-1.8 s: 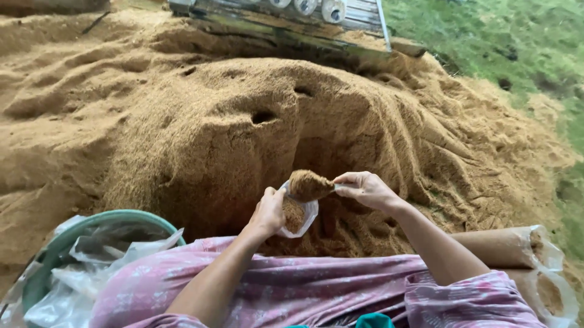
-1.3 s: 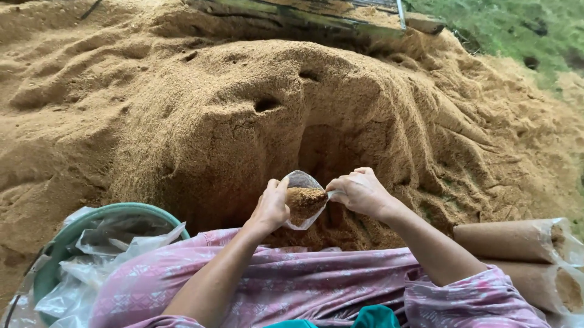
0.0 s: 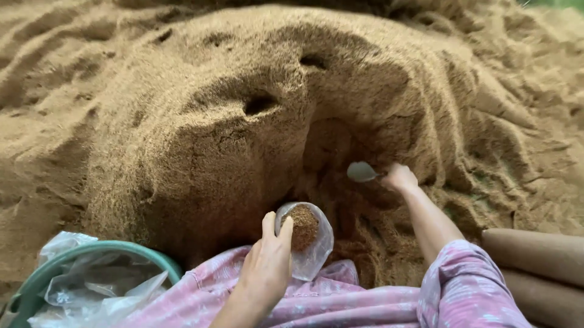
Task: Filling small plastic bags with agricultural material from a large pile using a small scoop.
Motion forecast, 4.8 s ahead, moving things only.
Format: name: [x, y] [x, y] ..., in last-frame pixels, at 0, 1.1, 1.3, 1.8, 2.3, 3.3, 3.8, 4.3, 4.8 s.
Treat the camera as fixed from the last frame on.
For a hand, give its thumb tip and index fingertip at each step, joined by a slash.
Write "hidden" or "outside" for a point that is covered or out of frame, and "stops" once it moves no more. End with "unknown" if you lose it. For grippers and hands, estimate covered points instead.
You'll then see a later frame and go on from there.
white plastic scoop: [366, 172] [339, 125] [344, 131] [329, 223] [329, 221] [330, 171] [343, 133] [350, 128] [326, 217]
small clear plastic bag of sawdust: [304, 239] [306, 228] [307, 223] [308, 228] [308, 228] [306, 232] [308, 231] [307, 219] [310, 221]
left hand: [282, 256]/[286, 220] [282, 243]/[285, 229] [287, 235]/[286, 227] [286, 226]/[287, 215] [282, 231]/[284, 221] [286, 254]/[282, 230] [285, 247]/[281, 246] [290, 222]/[290, 213] [288, 224]/[285, 215]
right hand: [388, 183]/[391, 184] [356, 140]/[356, 133] [359, 145]/[361, 137] [358, 228]/[353, 218] [364, 211]/[359, 219] [342, 168]/[341, 170] [362, 143]/[356, 130] [366, 142]/[368, 131] [353, 214]/[348, 207]

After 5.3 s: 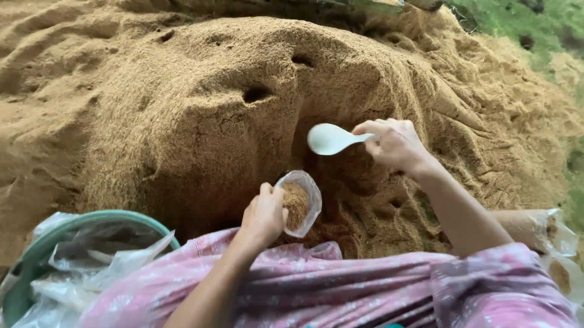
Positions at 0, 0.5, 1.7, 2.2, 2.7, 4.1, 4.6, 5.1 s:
white plastic scoop: [336, 139] [332, 172] [340, 120] [316, 195] [300, 206] [325, 143] [339, 116] [312, 183]
small clear plastic bag of sawdust: [298, 203] [297, 204] [297, 201] [296, 204] [296, 203] [298, 199] [302, 188] [302, 191]
left hand: [281, 211]/[278, 202] [279, 223]/[277, 209] [280, 200]/[276, 198] [271, 205]/[272, 196] [274, 206]/[277, 182] [278, 210]/[282, 182] [281, 184]/[289, 173] [275, 182]/[278, 173]
right hand: [370, 139]/[357, 133] [350, 173]/[346, 175] [355, 131]/[356, 122] [342, 198]/[335, 186] [324, 200]/[320, 199] [329, 146]/[328, 140] [355, 127]/[355, 117] [340, 184]/[329, 175]

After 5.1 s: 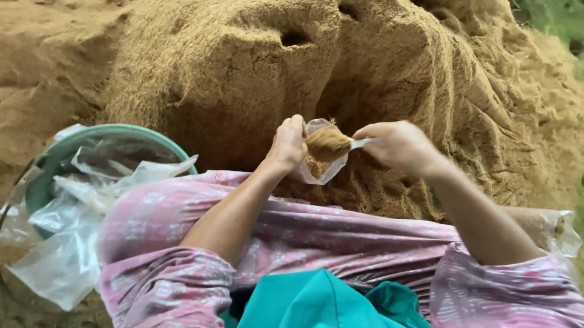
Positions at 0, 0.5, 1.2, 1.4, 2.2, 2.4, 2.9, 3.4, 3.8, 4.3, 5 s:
white plastic scoop: [338, 145] [328, 146] hidden hidden [322, 146] [323, 164] [323, 165] [322, 166] [322, 142] [316, 145] [347, 142]
small clear plastic bag of sawdust: [322, 156] [323, 156] [319, 156] [318, 156] [321, 155] [318, 152] [314, 152] [315, 155] [320, 163] [318, 168] [325, 161]
left hand: [296, 142]/[301, 133] [313, 160]/[299, 158] [306, 155]/[305, 160] [309, 157]/[305, 162] [316, 168]/[305, 180] [312, 169]/[309, 179] [309, 171]/[310, 183] [305, 176]/[299, 183] [311, 143]/[306, 141] [311, 145]/[310, 145] [306, 136]/[309, 123]
right hand: [366, 150]/[356, 140] [348, 143]/[351, 137] [316, 153]/[314, 152] [317, 151]/[314, 153] [346, 130]/[337, 131] [342, 143]/[335, 149] [321, 153]/[322, 156] [338, 158]/[333, 161] [347, 147]/[339, 143] [322, 151]/[321, 150] [384, 148]/[369, 142]

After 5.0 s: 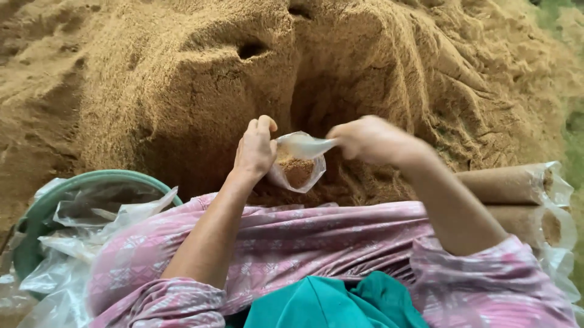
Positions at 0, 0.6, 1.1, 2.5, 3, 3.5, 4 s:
white plastic scoop: [309, 146] [321, 131] [335, 110] [309, 130] [303, 155] [286, 160] [287, 162]
small clear plastic bag of sawdust: [297, 165] [299, 165] [322, 152] [301, 162] [297, 161] [290, 168] [294, 167]
left hand: [272, 145]/[272, 131] [281, 147]/[295, 143] [309, 145]/[312, 141] [277, 177]/[277, 163] [277, 148]/[276, 140] [282, 151]/[281, 156] [281, 150]/[279, 152]
right hand: [346, 144]/[331, 141] [327, 152]/[329, 121] [353, 131]/[346, 96] [324, 147]/[319, 130] [327, 154]/[322, 158] [300, 158]/[296, 160] [299, 167]/[292, 162]

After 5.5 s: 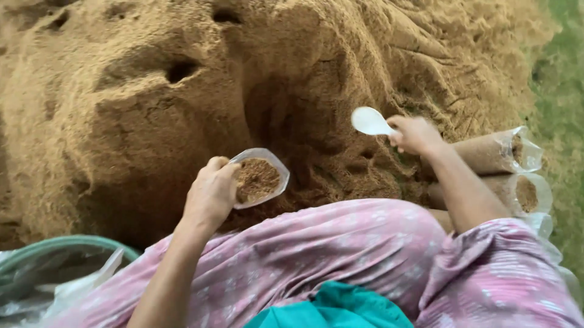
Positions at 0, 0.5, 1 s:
white plastic scoop: [374, 123] [393, 157] [358, 130]
small clear plastic bag of sawdust: [256, 179] [272, 171] [271, 166]
left hand: [233, 181]/[240, 170] [238, 188]/[243, 168] [237, 177]/[236, 151]
right hand: [390, 138]/[386, 127] [382, 171]/[392, 159] [355, 138]/[358, 133]

